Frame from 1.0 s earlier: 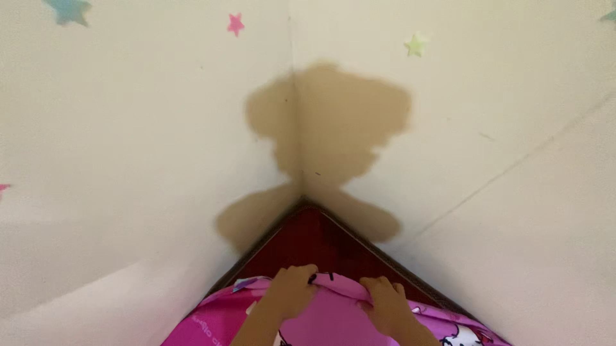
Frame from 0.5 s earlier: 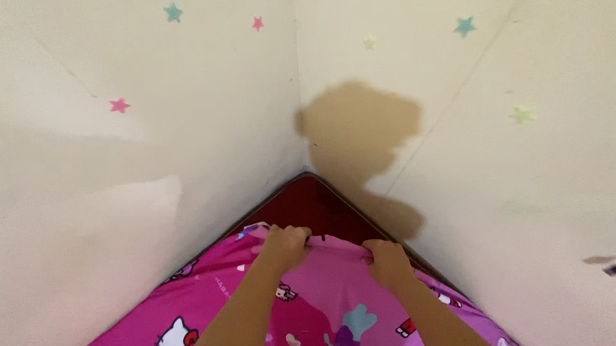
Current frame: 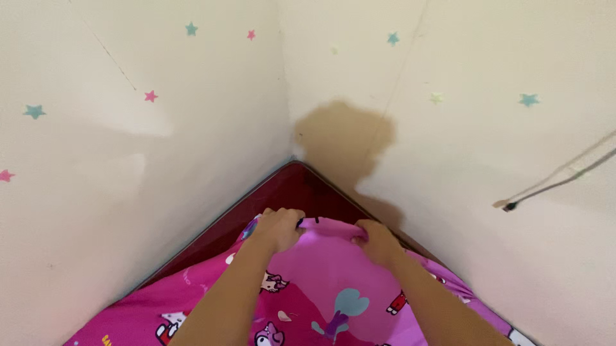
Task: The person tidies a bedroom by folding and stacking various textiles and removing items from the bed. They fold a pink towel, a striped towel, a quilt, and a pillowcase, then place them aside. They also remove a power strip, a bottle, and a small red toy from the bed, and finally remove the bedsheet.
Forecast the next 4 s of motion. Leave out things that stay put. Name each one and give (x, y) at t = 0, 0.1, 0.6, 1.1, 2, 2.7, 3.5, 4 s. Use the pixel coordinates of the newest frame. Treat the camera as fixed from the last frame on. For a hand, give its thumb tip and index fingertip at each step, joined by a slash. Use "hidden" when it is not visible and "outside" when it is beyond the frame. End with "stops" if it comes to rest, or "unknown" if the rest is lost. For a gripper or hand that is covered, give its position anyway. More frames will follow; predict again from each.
pink Hello Kitty bedsheet: (313, 293) (312, 300) outside outside outside outside hidden hidden
left hand: (304, 232)/(300, 224) (302, 237)/(299, 225) (297, 334)/(294, 319) outside outside outside unknown
right hand: (353, 240)/(355, 232) (355, 254)/(354, 241) (372, 342)/(378, 319) outside outside unknown

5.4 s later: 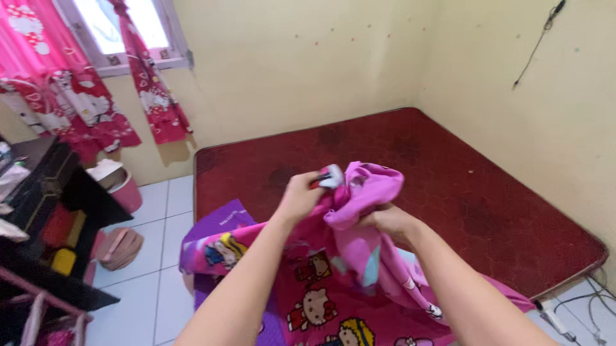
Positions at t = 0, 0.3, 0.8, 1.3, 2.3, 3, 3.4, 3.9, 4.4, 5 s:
pink Hello Kitty bedsheet: (332, 264) (330, 271) (333, 294) (350, 308) outside (312, 341) outside outside outside outside
left hand: (324, 188)/(329, 178) (310, 227)/(304, 180) (272, 240)/(274, 230) (319, 315)/(298, 258) (315, 333)/(301, 263) outside outside outside outside outside
right hand: (354, 227)/(348, 204) (336, 207)/(329, 197) (374, 212)/(367, 207) (351, 220)/(338, 199) (352, 283)/(336, 258) (337, 257)/(340, 241) outside outside outside outside

